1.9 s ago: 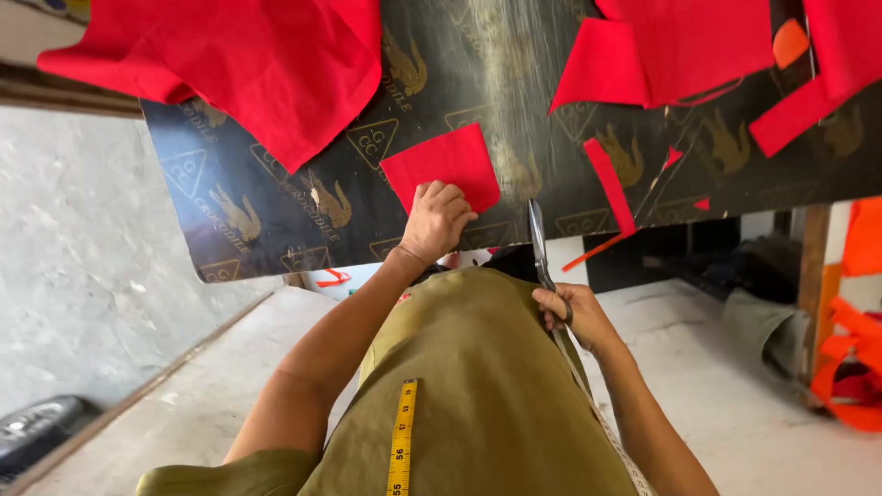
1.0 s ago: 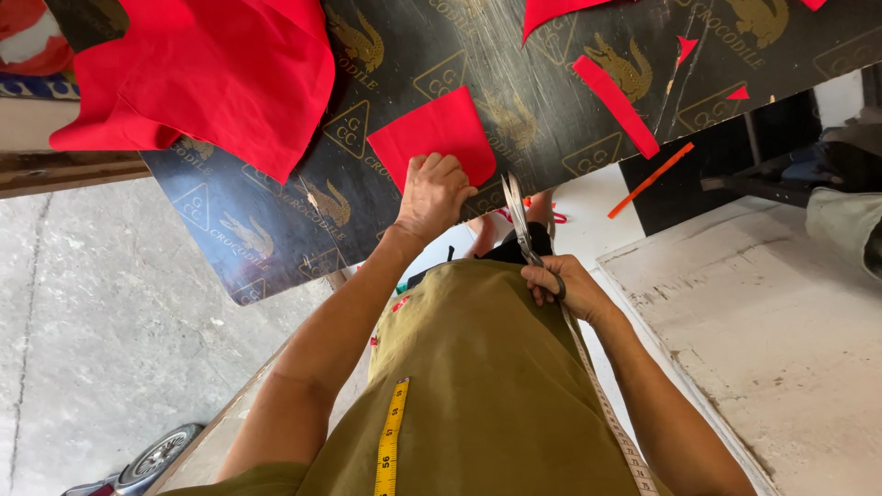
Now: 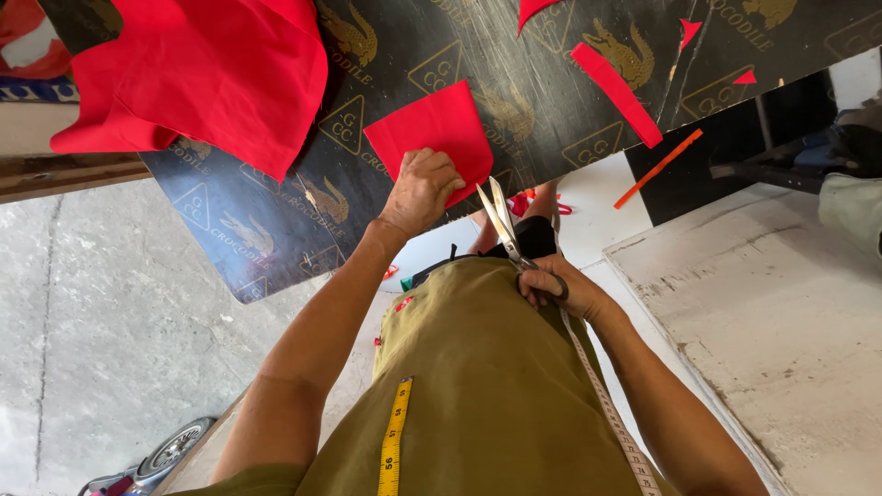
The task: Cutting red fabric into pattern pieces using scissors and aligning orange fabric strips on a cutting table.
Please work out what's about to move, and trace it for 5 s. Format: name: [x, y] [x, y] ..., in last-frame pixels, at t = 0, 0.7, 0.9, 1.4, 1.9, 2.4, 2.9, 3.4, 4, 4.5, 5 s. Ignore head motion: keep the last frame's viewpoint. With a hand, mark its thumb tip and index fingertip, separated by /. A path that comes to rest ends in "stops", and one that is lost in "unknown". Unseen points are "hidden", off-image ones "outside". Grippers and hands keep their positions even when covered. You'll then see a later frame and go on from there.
metal tailor scissors: [509, 242] [498, 208] [496, 213] [490, 193] [538, 108] [528, 90] stops
small rounded red pocket piece: [430, 139] [429, 158] [428, 158] [429, 170] [441, 177] [509, 144] [840, 2] outside outside [324, 75] [297, 185]
folded red garment panel: outside outside outside outside outside outside outside outside [364, 157] [343, 159] [279, 208]
left hand: [469, 182]/[457, 187] [463, 160]/[450, 121] [464, 163]/[449, 122] [468, 179]/[450, 138] [443, 162]/[418, 117] [519, 130]/[517, 128] outside outside [306, 163]/[258, 164] [374, 156]/[369, 156] [204, 270]/[203, 269]
right hand: [520, 271]/[524, 292] [531, 219]/[503, 248] [508, 229]/[511, 253] [505, 205]/[498, 243] [522, 158]/[548, 155] [589, 112]/[569, 75] outside outside outside [341, 102]/[339, 54] [294, 125]/[304, 48]

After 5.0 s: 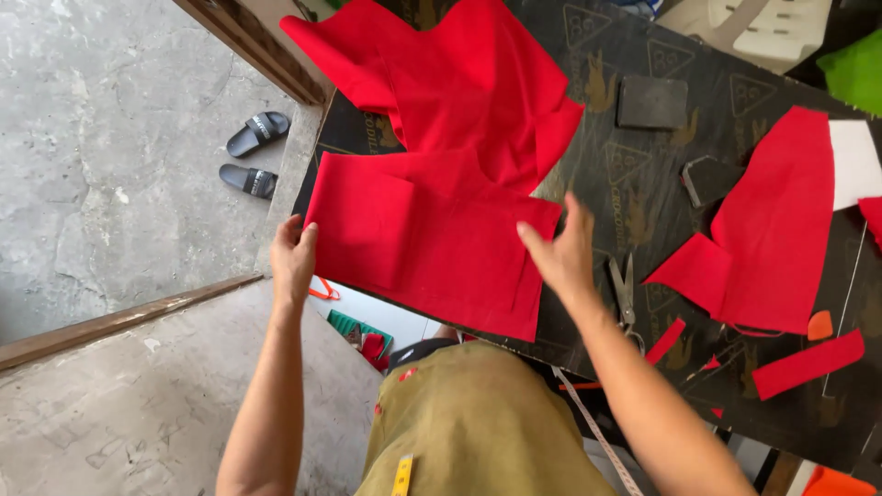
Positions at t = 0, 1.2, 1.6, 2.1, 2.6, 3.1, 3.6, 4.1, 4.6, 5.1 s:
metal tailor scissors: [627, 314] [627, 314] [627, 314] [627, 314] [634, 326] [792, 397] stops
large irregular red fabric sheet: [455, 85] outside outside outside stops
folded red garment panel: [420, 240] [440, 186] [442, 178] stops
long curved red fabric piece: [776, 223] [776, 223] [776, 223] [773, 243] [774, 236] [689, 268] [702, 251] [701, 244] [623, 231] [630, 240]
narrow red fabric scrap: [664, 342] [664, 342] [664, 342] [664, 342] [693, 410] [715, 421] [735, 431] stops
left hand: [317, 227]/[304, 219] [475, 245]/[470, 210] [630, 270]/[651, 237] [710, 264]/[698, 251] [664, 236]/[652, 225] [579, 332]/[551, 323] [566, 354]/[549, 352] [646, 258]/[659, 222] [583, 273]/[578, 235] [606, 329]/[623, 296]
right hand: [523, 228]/[570, 197] outside outside [789, 379]/[806, 353] [647, 344]/[659, 324] [751, 389]/[779, 371] [691, 320]/[709, 296] [663, 349]/[661, 350] [723, 417]/[728, 402] [687, 409]/[720, 387]

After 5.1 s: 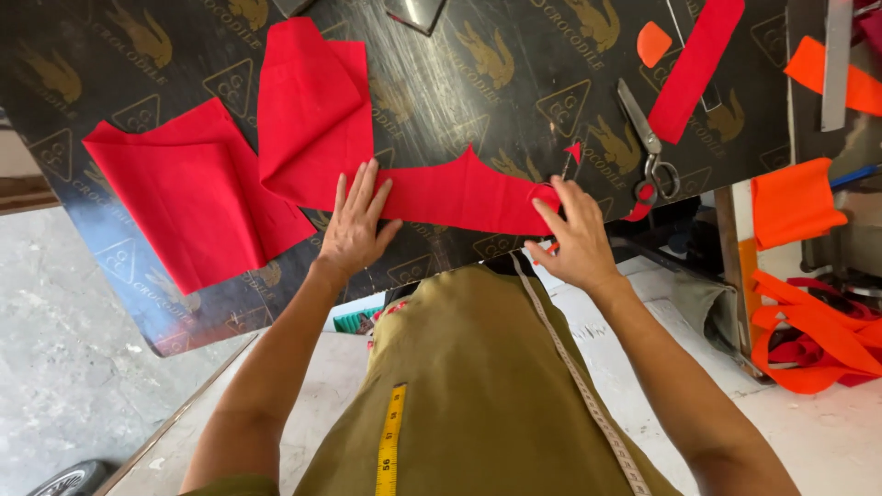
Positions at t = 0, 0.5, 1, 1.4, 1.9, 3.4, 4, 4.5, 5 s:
long curved red fabric piece: [324, 135] [325, 160] [324, 158] [327, 154] [317, 149] [252, 19] [382, 164] [404, 183] [399, 187]
left hand: [403, 221]/[391, 181] [398, 253]/[390, 216] [390, 216]/[375, 211] [389, 211]/[375, 209] [387, 203]/[372, 202] [187, 91]/[169, 85] [346, 257]/[343, 258] [337, 256]/[332, 263] [335, 256]/[332, 267]
right hand: [525, 237]/[533, 198] [549, 226]/[551, 225] [561, 213]/[569, 223] [561, 211]/[571, 222] [497, 211]/[508, 183] outside [516, 170]/[499, 164] [512, 199]/[525, 197] [503, 186]/[518, 187]

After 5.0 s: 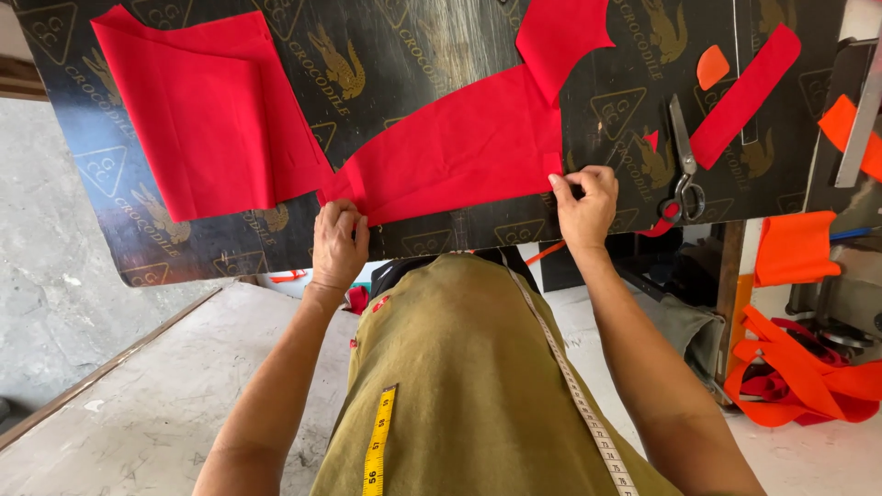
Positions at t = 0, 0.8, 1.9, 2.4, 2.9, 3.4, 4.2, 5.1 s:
metal tailor scissors: [688, 165] [688, 165] [688, 165] [693, 163] [681, 151] [641, 181] [589, 171] [567, 169]
long curved red fabric piece: [455, 154] [451, 148] [452, 149] [437, 146] stops
left hand: [364, 215]/[358, 226] [444, 194]/[435, 176] [459, 193]/[445, 157] [440, 195]/[434, 181] [513, 199]/[450, 196] [528, 206]/[449, 196] stops
right hand: [550, 178]/[566, 182] [453, 232]/[464, 189] [579, 203]/[614, 171] [667, 208]/[690, 193] [693, 199]/[686, 189] [669, 215]/[692, 192] [612, 212]/[632, 191] [588, 211]/[616, 187]

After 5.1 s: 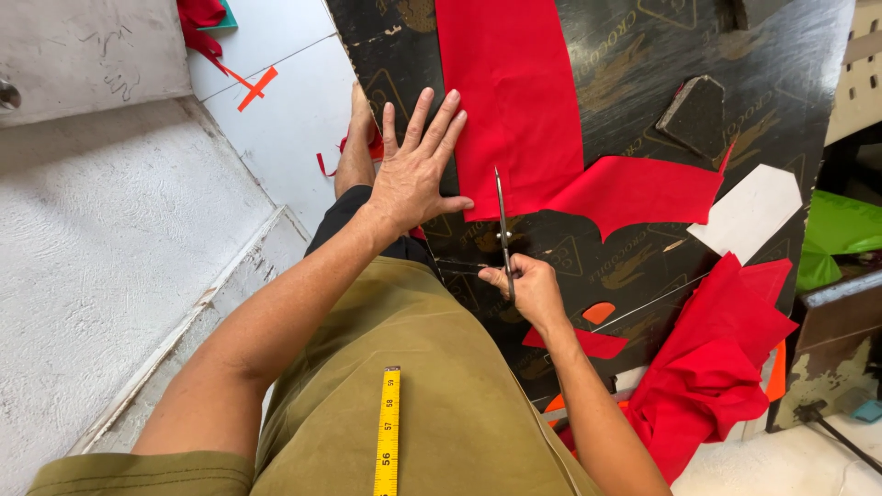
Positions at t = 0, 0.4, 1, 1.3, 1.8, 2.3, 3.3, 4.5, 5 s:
metal tailor scissors: [504, 234] [503, 212] [497, 179] [493, 165] [490, 138] [517, 133] [540, 62] [487, 219] [469, 233]
folded red fabric strip: hidden hidden hidden hidden hidden hidden [462, 133] outside outside
left hand: [469, 210]/[464, 111] [480, 197]/[465, 110] [465, 160]/[463, 88] [463, 158]/[459, 79] [464, 158]/[460, 77] [458, 84]/[452, 40] [448, 103]/outside outside outside
right hand: [480, 272]/[513, 289] [479, 247]/[501, 264] [471, 221]/[498, 236] [469, 202]/[492, 220] [460, 177]/[484, 197] [514, 176]/[527, 192] [548, 117]/[596, 105] [441, 221]/[429, 258] [421, 230]/[405, 266]

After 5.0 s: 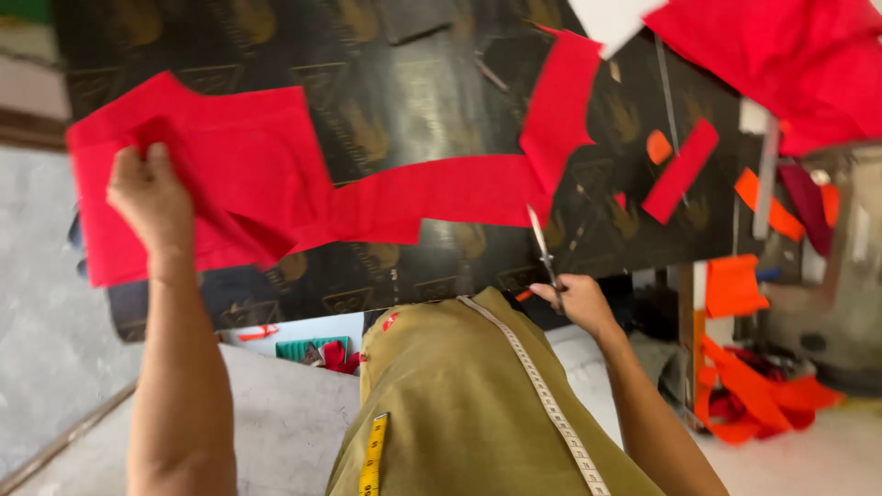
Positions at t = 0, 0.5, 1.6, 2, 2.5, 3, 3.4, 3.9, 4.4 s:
metal tailor scissors: [546, 259] [572, 208] [671, 258] [609, 240] [579, 248] [573, 227] [603, 217] [587, 267] [592, 267]
long curved red fabric piece: [438, 193] [460, 192] [497, 201] [482, 199] [470, 214] [469, 217] [471, 219] [528, 173] [524, 171]
folded red fabric strip: [214, 207] [269, 215] stops
short curled red fabric strip: hidden hidden [514, 152] [244, 146] stops
pointed red fabric offcut: hidden hidden hidden hidden hidden hidden [651, 127] [697, 133] [697, 133]
left hand: [153, 147]/[154, 168] [502, 197]/[494, 165] [516, 175]/[532, 145] [329, 158]/[316, 138] [538, 202]/[533, 173] [539, 205]/[530, 175] [547, 216]/[542, 180] [509, 240]/[508, 208] [517, 172]/[512, 158]
right hand: [533, 289]/[556, 307] [558, 228]/[565, 247] [655, 278]/[660, 302] [600, 270]/[613, 285] [572, 272]/[584, 290] [562, 249]/[574, 270] [591, 232]/[589, 247] [582, 298]/[607, 309] [583, 297]/[611, 308]

